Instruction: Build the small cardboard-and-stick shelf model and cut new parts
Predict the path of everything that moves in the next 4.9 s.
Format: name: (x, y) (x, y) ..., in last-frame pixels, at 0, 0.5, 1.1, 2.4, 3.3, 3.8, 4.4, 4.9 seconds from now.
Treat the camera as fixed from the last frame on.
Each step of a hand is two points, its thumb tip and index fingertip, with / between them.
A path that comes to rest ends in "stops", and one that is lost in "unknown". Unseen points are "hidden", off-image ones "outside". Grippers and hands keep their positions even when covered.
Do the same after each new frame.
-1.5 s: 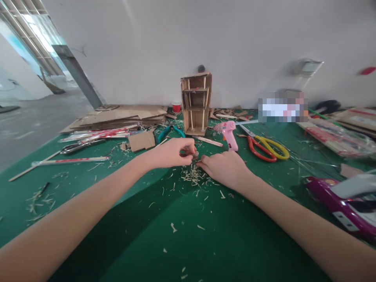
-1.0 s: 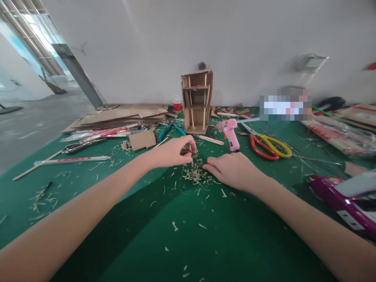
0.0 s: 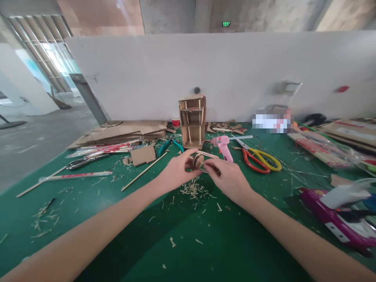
round cardboard wheel with stick axle: (196, 161) (202, 158) (201, 158) (199, 159) (199, 161) (201, 161) (204, 183) (195, 183)
left hand: (202, 172)/(200, 151) (194, 157)/(193, 155) (192, 156)/(190, 157) (193, 159)/(191, 160) (192, 154)/(187, 168) (194, 157)/(189, 170) (195, 160)/(191, 171) (194, 162)/(194, 167)
right hand: (208, 166)/(204, 167) (212, 163)/(212, 165) (213, 163)/(210, 162) (211, 164)/(209, 163) (210, 164)/(209, 163) (212, 161)/(211, 162) (209, 161)/(214, 177) (195, 190)/(190, 181)

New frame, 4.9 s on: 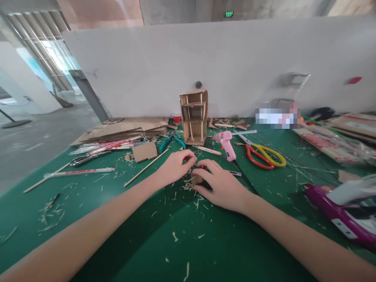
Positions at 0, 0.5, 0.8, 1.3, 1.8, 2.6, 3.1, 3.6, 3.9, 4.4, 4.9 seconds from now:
round cardboard wheel with stick axle: (197, 179) (205, 162) (202, 159) (197, 155) stops
square cardboard piece: (145, 151) (145, 151) (145, 150) (145, 149) (155, 136) (173, 156) (182, 187) (184, 190) (184, 190) (184, 190) (186, 175)
short thin wooden stick: hidden hidden hidden hidden hidden hidden hidden hidden hidden (188, 156) (217, 166)
left hand: (195, 158)/(196, 163) (172, 150)/(171, 145) (165, 155)/(163, 147) (148, 149)/(142, 140) (154, 141)/(153, 134) (170, 150)/(170, 142) (186, 175)/(185, 170) (178, 155)/(177, 152) (173, 150)/(173, 150) (190, 162)/(191, 157) (186, 174)/(178, 168)
right hand: (197, 186)/(192, 177) (206, 167)/(205, 160) (210, 171)/(198, 160) (209, 170)/(202, 163) (214, 166)/(206, 162) (216, 164)/(211, 163) (212, 167)/(210, 164) (206, 161)/(198, 157) (194, 159)/(188, 149) (193, 161)/(182, 156) (222, 145)/(217, 155)

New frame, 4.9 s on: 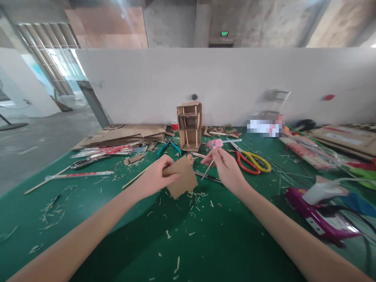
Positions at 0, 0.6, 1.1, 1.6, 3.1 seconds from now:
square cardboard piece: (180, 177) (184, 168) (187, 171) (187, 173) (162, 151)
short thin wooden stick: (207, 169) hidden hidden hidden (204, 188)
left hand: (180, 176)/(173, 171) (178, 167)/(175, 163) (174, 170)/(174, 173) (173, 176)/(170, 178) (165, 165)/(163, 150)
right hand: (211, 151)/(207, 160) (195, 169)/(195, 174) (198, 167)/(203, 175) (198, 170)/(202, 177) (204, 170)/(202, 168)

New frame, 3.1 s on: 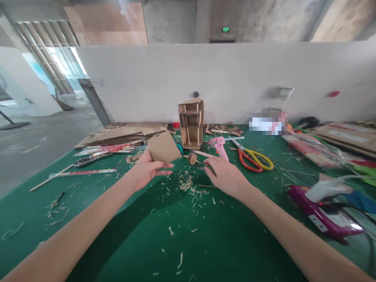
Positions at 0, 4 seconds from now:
left hand: (167, 163)/(165, 149) (163, 150)/(161, 144)

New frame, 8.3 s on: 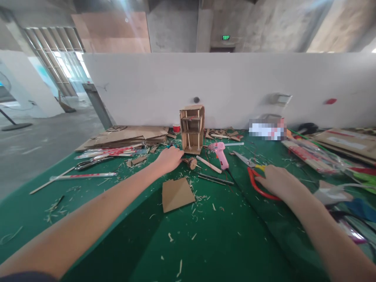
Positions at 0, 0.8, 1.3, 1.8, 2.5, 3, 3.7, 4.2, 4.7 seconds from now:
round cardboard wheel with stick axle: (193, 164) (193, 164) (194, 162) (179, 161) (175, 162) (174, 162) (189, 163) (181, 156) (174, 150)
square cardboard piece: (177, 194) (177, 194) (177, 194) (177, 194) (177, 194) (177, 194) (177, 194) (177, 194) (192, 192)
cream-colored pen: (209, 164) (209, 164) (204, 158) (203, 163) (223, 143) (197, 164) (206, 161) (212, 159) (207, 158)
left hand: (181, 160)/(183, 160) (284, 263)/(279, 259) (192, 164)/(194, 157) (180, 161)/(183, 160) (174, 163)/(178, 162) (173, 166)/(180, 155) (195, 167)/(193, 160) (178, 159)/(180, 156) (190, 199)/(197, 189)
right hand: (258, 176)/(265, 181) (224, 162)/(227, 170) (217, 170)/(209, 167) (214, 168)/(211, 165) (221, 155)/(223, 151) (200, 169)/(198, 171) (198, 164)/(198, 169) (208, 161)/(213, 167) (207, 158)/(204, 162)

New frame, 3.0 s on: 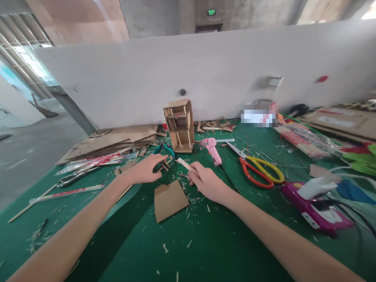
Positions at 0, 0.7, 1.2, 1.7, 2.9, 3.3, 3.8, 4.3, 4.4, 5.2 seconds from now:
round cardboard wheel with stick axle: (165, 164) (180, 166) (171, 158) (164, 151) stops
square cardboard piece: (170, 201) (170, 201) (170, 201) (186, 196) (180, 190) (182, 193) stops
cream-colored pen: (188, 167) (197, 163) (203, 159) (197, 160) (196, 164) (207, 184) (202, 186) stops
left hand: (163, 171)/(171, 157) (185, 171)/(183, 163) (167, 164)/(170, 158) (182, 207)/(190, 194) (180, 201)/(183, 178) (181, 205)/(183, 180) stops
right hand: (191, 172)/(190, 173) (188, 168)/(190, 172) (200, 162)/(206, 166) (198, 161)/(195, 164) (198, 168)/(191, 163) (197, 172)/(195, 182) (186, 186)/(193, 189) (185, 186)/(192, 190) (185, 186)/(192, 190) (186, 190)/(194, 195)

